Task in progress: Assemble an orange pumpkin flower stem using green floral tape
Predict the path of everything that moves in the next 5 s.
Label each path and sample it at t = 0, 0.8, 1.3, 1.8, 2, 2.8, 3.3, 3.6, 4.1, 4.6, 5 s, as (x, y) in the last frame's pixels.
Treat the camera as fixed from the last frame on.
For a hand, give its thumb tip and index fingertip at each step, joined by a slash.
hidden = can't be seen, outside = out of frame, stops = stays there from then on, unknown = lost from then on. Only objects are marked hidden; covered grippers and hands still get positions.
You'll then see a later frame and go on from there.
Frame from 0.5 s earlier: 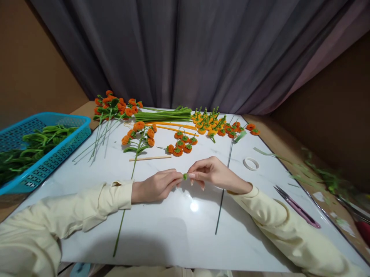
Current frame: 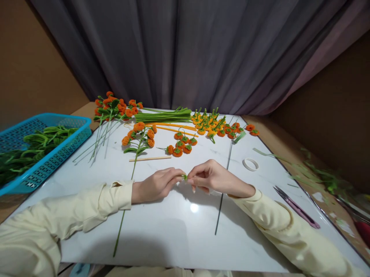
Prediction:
left hand: (178, 178)/(186, 176) (181, 183)/(187, 181) (180, 183)/(185, 186) (179, 183)/(184, 186) (179, 180)/(185, 178) (181, 183)/(188, 180) (184, 180)/(185, 184) (183, 186)/(185, 189) (181, 184)/(185, 187) (178, 175)/(184, 176) (187, 176)/(187, 191)
right hand: (185, 182)/(188, 187) (191, 183)/(187, 189) (187, 177)/(191, 186) (183, 179)/(190, 194) (183, 180)/(190, 193) (191, 184)/(194, 197) (198, 178)/(192, 186) (190, 175)/(189, 182) (185, 177)/(191, 189) (191, 171)/(187, 173) (198, 168)/(189, 174)

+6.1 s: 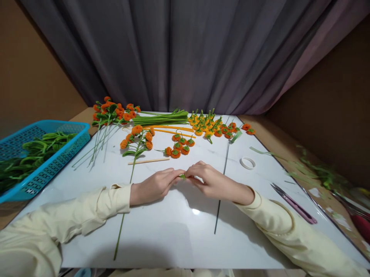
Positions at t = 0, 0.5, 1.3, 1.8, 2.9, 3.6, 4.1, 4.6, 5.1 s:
left hand: (178, 179)/(186, 175) (177, 176)/(183, 175) (182, 180)/(182, 186) (184, 181)/(179, 191) (177, 182)/(182, 185) (180, 167)/(178, 171) (178, 170)/(177, 177) (181, 172)/(178, 183) (183, 169)/(175, 181)
right hand: (187, 179)/(184, 185) (190, 177)/(190, 183) (193, 178)/(193, 180) (194, 174)/(190, 177) (181, 184)/(190, 190) (187, 172)/(185, 175) (183, 178)/(182, 185) (184, 177)/(183, 183) (187, 176)/(186, 177)

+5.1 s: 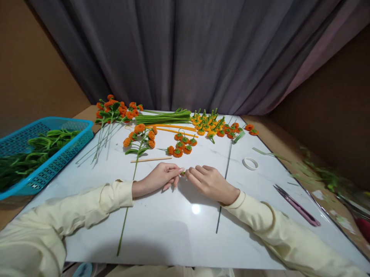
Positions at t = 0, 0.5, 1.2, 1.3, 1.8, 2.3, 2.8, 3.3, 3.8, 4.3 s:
left hand: (186, 168)/(177, 180) (187, 170)/(179, 180) (187, 169)/(182, 177) (187, 169)/(183, 177) (187, 169)/(181, 175) (187, 171)/(182, 178) (186, 172)/(180, 180) (185, 169)/(183, 176) (180, 174)/(183, 174) (180, 176)/(184, 177)
right hand: (190, 176)/(188, 176) (193, 175)/(189, 180) (186, 173)/(188, 173) (188, 173)/(188, 173) (194, 174)/(188, 175) (192, 174)/(190, 179) (185, 171)/(188, 181) (185, 167)/(189, 178) (185, 169)/(188, 179) (185, 171)/(188, 182)

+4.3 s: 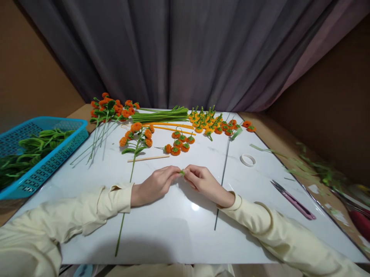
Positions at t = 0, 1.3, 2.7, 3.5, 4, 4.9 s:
left hand: (178, 174)/(182, 175) (180, 172)/(181, 175) (186, 170)/(181, 175) (185, 178)/(182, 183) (181, 177)/(185, 177) (185, 171)/(182, 177)
right hand: (182, 170)/(186, 180) (185, 170)/(188, 181) (190, 171)/(184, 172) (194, 177)/(185, 179) (191, 178)/(187, 182) (193, 172)/(188, 175)

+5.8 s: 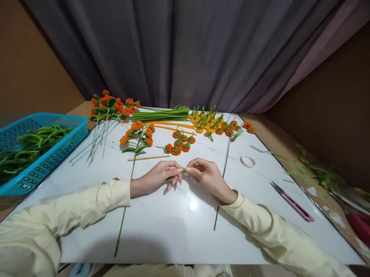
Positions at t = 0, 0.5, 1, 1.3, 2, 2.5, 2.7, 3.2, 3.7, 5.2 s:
short green pipe-cleaner stem: (178, 174) (173, 173) (174, 175) (174, 174) (176, 175) (176, 178) (178, 181) (183, 174) (177, 182) (182, 179)
left hand: (185, 170)/(182, 175) (183, 167)/(179, 173) (184, 168)/(179, 173) (184, 167)/(179, 173) (185, 166)/(181, 174) (185, 170)/(180, 178) (186, 173)/(181, 182) (185, 169)/(179, 179) (188, 176)/(185, 182) (187, 177)/(183, 184)
right hand: (186, 167)/(188, 171) (194, 175)/(183, 168) (193, 175)/(181, 169) (190, 173)/(181, 169) (191, 171)/(181, 169) (189, 173)/(188, 175) (191, 175)/(189, 181) (188, 173)/(188, 177) (189, 176)/(192, 183) (189, 178)/(187, 175)

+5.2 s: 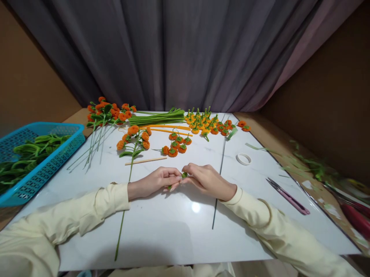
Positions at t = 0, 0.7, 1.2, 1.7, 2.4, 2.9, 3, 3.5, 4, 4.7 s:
short green pipe-cleaner stem: (178, 180) (177, 178) (176, 176) (173, 183) (180, 189) (179, 189) (179, 188) (187, 178) (176, 182) (179, 166)
green floral tape strip: (272, 152) (272, 152) (272, 152) (272, 152) (280, 152) (315, 146) (362, 127) outside (226, 177) (226, 178)
left hand: (183, 178)/(180, 184) (182, 174)/(180, 180) (182, 170)/(180, 178) (183, 176)/(181, 183) (187, 176)/(184, 175) (186, 177)/(184, 177) (185, 177)/(185, 174) (181, 173)/(180, 172) (180, 167)/(176, 171) (177, 167)/(181, 164)
right hand: (185, 178)/(184, 175) (184, 173)/(184, 170) (186, 171)/(184, 173) (181, 181)/(186, 180) (279, 148)/(279, 147) (305, 106)/(301, 109) outside outside (182, 179)/(186, 184) (185, 165)/(182, 167)

